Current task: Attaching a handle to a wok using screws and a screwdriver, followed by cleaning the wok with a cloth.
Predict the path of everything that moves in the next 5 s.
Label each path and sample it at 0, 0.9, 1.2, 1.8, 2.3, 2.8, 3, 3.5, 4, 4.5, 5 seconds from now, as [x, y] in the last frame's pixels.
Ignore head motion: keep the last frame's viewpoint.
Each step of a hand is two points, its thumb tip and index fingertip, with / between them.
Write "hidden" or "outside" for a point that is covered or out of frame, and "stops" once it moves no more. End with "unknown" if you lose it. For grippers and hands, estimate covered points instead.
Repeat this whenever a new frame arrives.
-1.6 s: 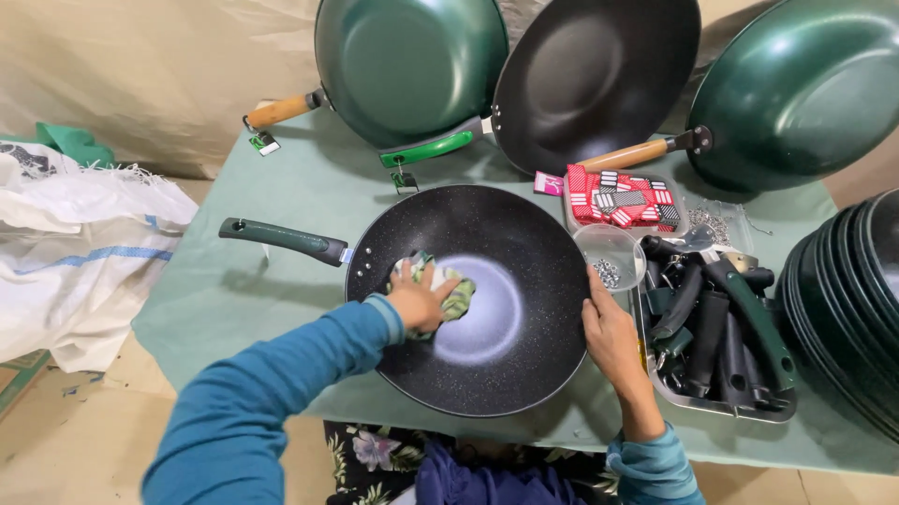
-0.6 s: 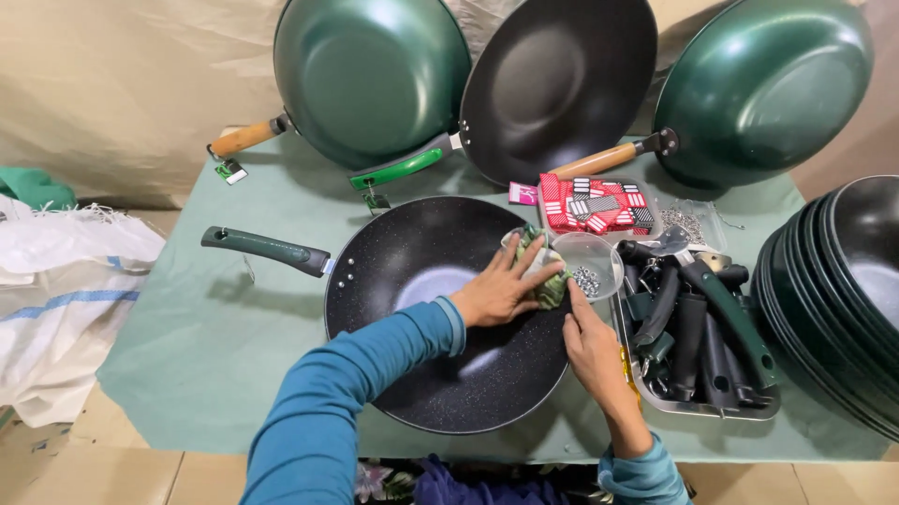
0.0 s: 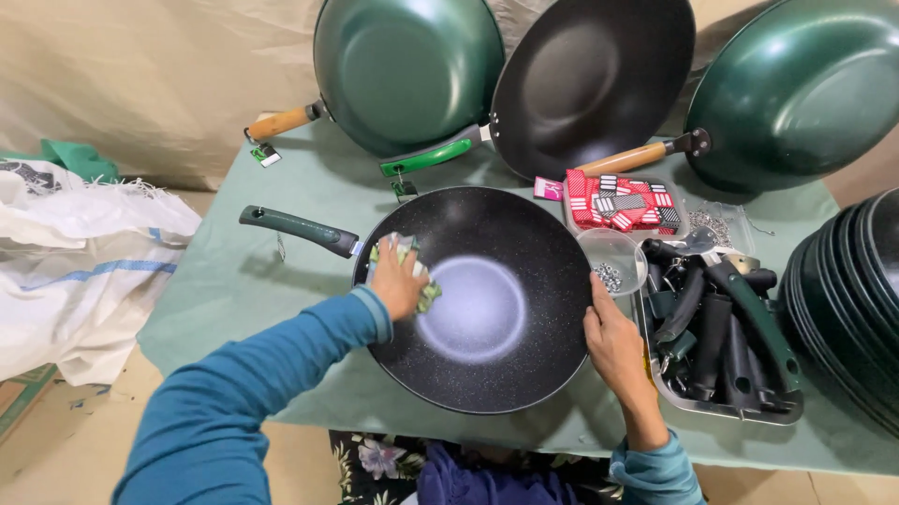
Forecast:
green and white patterned cloth: [405, 272] [459, 360] [545, 330] [462, 351] [498, 260] [484, 357] [478, 363] [540, 299] [477, 201] [465, 206] [525, 212]
left hand: [419, 290]/[430, 273] [468, 375]/[476, 356] [568, 341]/[570, 302] [485, 367]/[480, 328] [511, 287]/[521, 248] [507, 364]/[502, 331] [482, 330]/[481, 331] [336, 284]/[337, 276] [369, 294]/[348, 260] [370, 298]/[354, 265] [371, 299]/[360, 264]
right hand: [592, 312]/[591, 272] [592, 307]/[590, 268] [591, 304]/[591, 266] [590, 303]/[590, 265] [594, 302]/[592, 265] [559, 309]/[550, 280] [491, 347]/[472, 315] [522, 307]/[512, 308] [457, 203]/[437, 181] [444, 205]/[429, 197] [531, 212]/[523, 195]

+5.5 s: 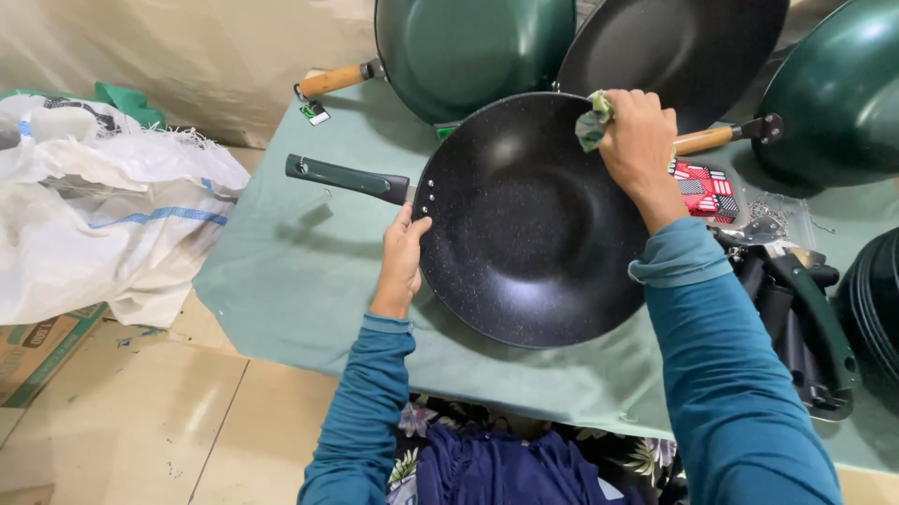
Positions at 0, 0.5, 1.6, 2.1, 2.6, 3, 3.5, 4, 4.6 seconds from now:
dark green wok with speckled black interior and dark handle: [537, 220] [541, 168] [549, 197] [544, 251] [525, 291] [524, 279] stops
green and white patterned cloth: [596, 121] [617, 75] [654, 159] [625, 309] [576, 375] [566, 370] [581, 342] [457, 235] [392, 238]
left hand: [428, 219]/[408, 206] [406, 177]/[412, 160] [391, 186]/[420, 169] [395, 197]/[411, 192] [408, 234]/[418, 237] [409, 253]/[414, 247] [421, 265]/[409, 250] [346, 268]/[321, 260] [410, 237]/[393, 214]
right hand: [613, 119]/[606, 103] [641, 88]/[631, 56] [683, 193]/[656, 163] [623, 349]/[609, 334] [559, 400]/[549, 400] [558, 390]/[548, 385] [592, 358]/[600, 331] [460, 236]/[460, 207] [405, 231]/[386, 197]

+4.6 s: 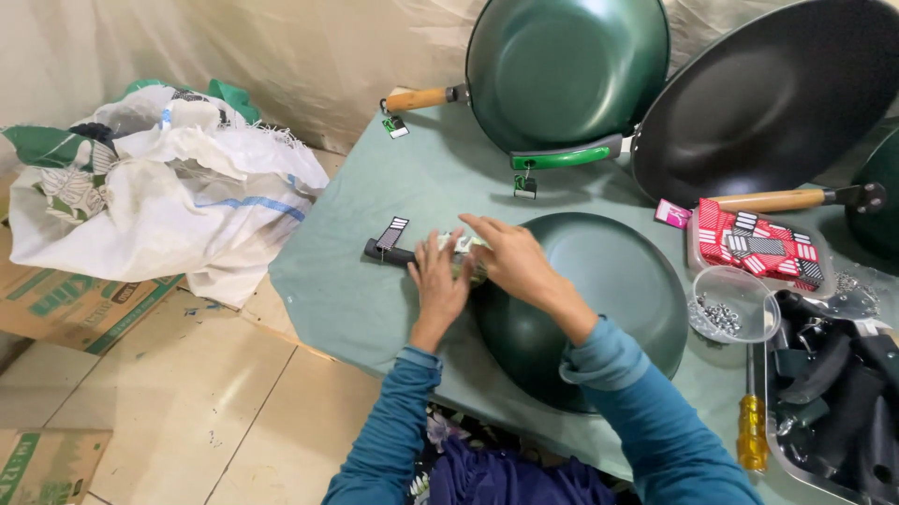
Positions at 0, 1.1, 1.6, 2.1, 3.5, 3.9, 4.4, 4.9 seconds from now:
green and white patterned cloth: [458, 254] [416, 248] [401, 240] [412, 239] [421, 245] [410, 239] [448, 258] [437, 255]
left hand: [474, 256]/[460, 230] [443, 245]/[433, 238] [418, 235]/[409, 224] [426, 242]/[420, 228] [435, 257]/[433, 240] [422, 249]/[419, 230] [442, 284]/[454, 250] [436, 280]/[448, 250]
right hand: [473, 249]/[461, 215] [644, 323]/[647, 291] stops

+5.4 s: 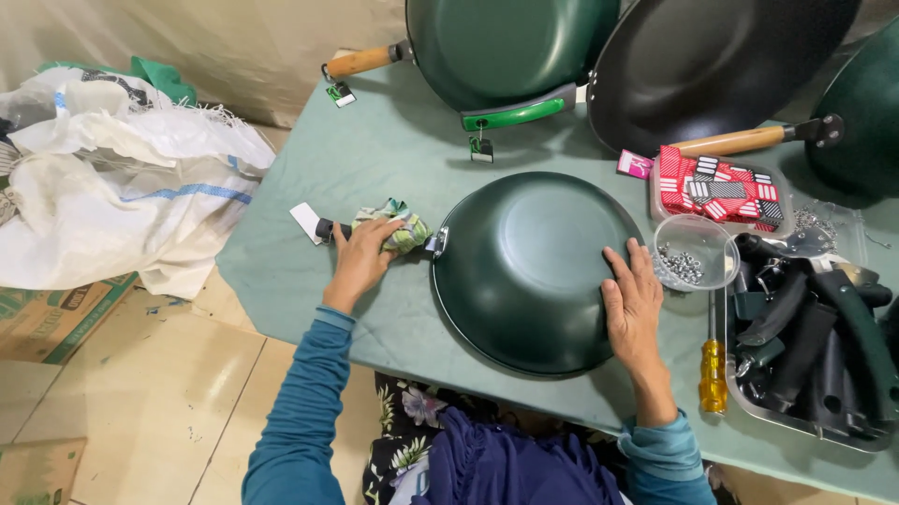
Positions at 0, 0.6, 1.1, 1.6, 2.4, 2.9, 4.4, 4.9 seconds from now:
green and white patterned cloth: [395, 229] [395, 225] [467, 234] [483, 195] [517, 213] [520, 163] [601, 201] [603, 209]
left hand: [396, 255]/[403, 224] [397, 252]/[398, 221] [486, 260]/[474, 227] [505, 203]/[498, 184] [549, 237]/[549, 209] [523, 162]/[516, 162] [632, 227]/[627, 220] [635, 239]/[628, 230]
right hand: [607, 281]/[606, 251] [606, 281]/[606, 251] [606, 281]/[607, 249] [606, 281]/[606, 250] [605, 282]/[605, 251] [605, 281]/[623, 246] [607, 301]/[635, 274] [601, 301]/[631, 282]

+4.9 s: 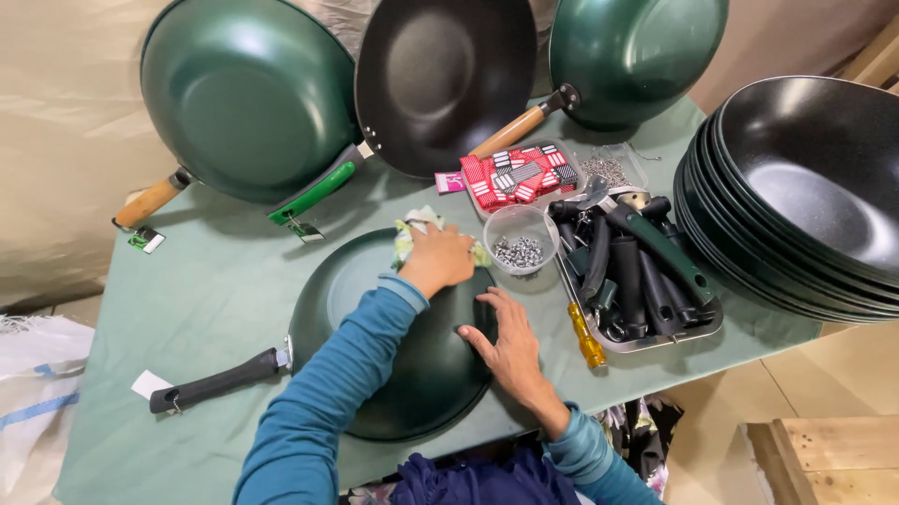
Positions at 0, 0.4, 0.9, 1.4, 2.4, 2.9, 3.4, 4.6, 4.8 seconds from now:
green and white patterned cloth: [435, 240] [403, 242] [421, 250] [382, 286] [315, 322] [306, 357] [382, 363] [393, 350] [421, 289]
left hand: [471, 253]/[467, 245] [439, 246]/[434, 235] [457, 267]/[456, 253] [418, 310]/[417, 286] [345, 342]/[330, 317] [342, 375]/[322, 351] [419, 387]/[417, 361] [343, 226]/[334, 227] [336, 224]/[331, 226]
right hand: [460, 328]/[480, 296] [461, 329]/[491, 316] [462, 325]/[494, 318] [459, 326]/[488, 307] [462, 325]/[484, 295] [462, 323]/[482, 290] [464, 320]/[484, 291] [383, 398]/[367, 368] [422, 313]/[420, 277]

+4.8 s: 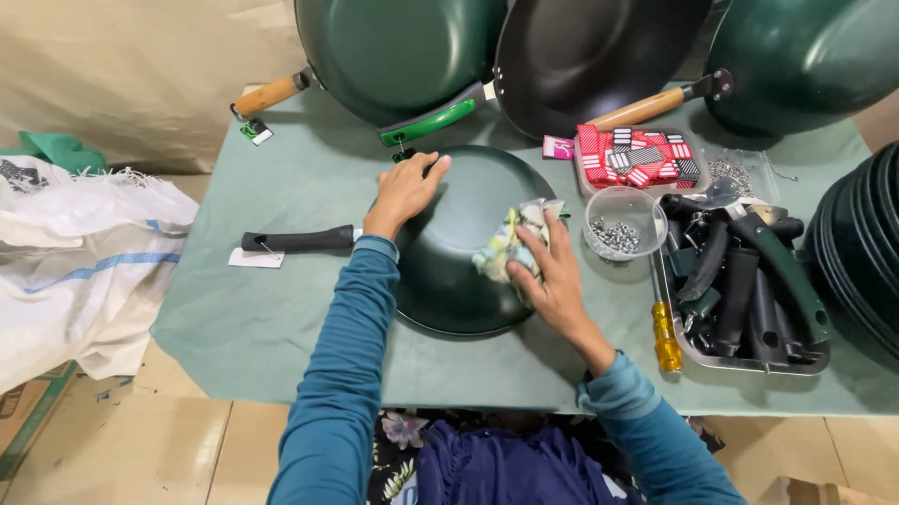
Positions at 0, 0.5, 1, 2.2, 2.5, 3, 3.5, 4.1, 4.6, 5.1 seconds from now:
green and white patterned cloth: [517, 241] [522, 239] [496, 241] [459, 163] [469, 185] [459, 190] [465, 183] [470, 185] [489, 196] [441, 238]
left hand: [447, 156]/[435, 159] [442, 173]/[446, 170] [417, 166]/[429, 156] [403, 165]/[393, 143] [397, 164]/[389, 144] [390, 162]/[386, 144] [385, 163]/[385, 146] [379, 164]/[385, 147] [369, 168]/[384, 152] [359, 198]/[357, 177]
right hand: [510, 265]/[519, 229] [514, 261]/[528, 224] [482, 269]/[487, 233] [440, 160]/[458, 155] [462, 200]/[471, 175] [433, 211]/[443, 180] [441, 199]/[455, 170] [455, 202]/[467, 173] [490, 212]/[495, 182] [443, 237]/[434, 205]

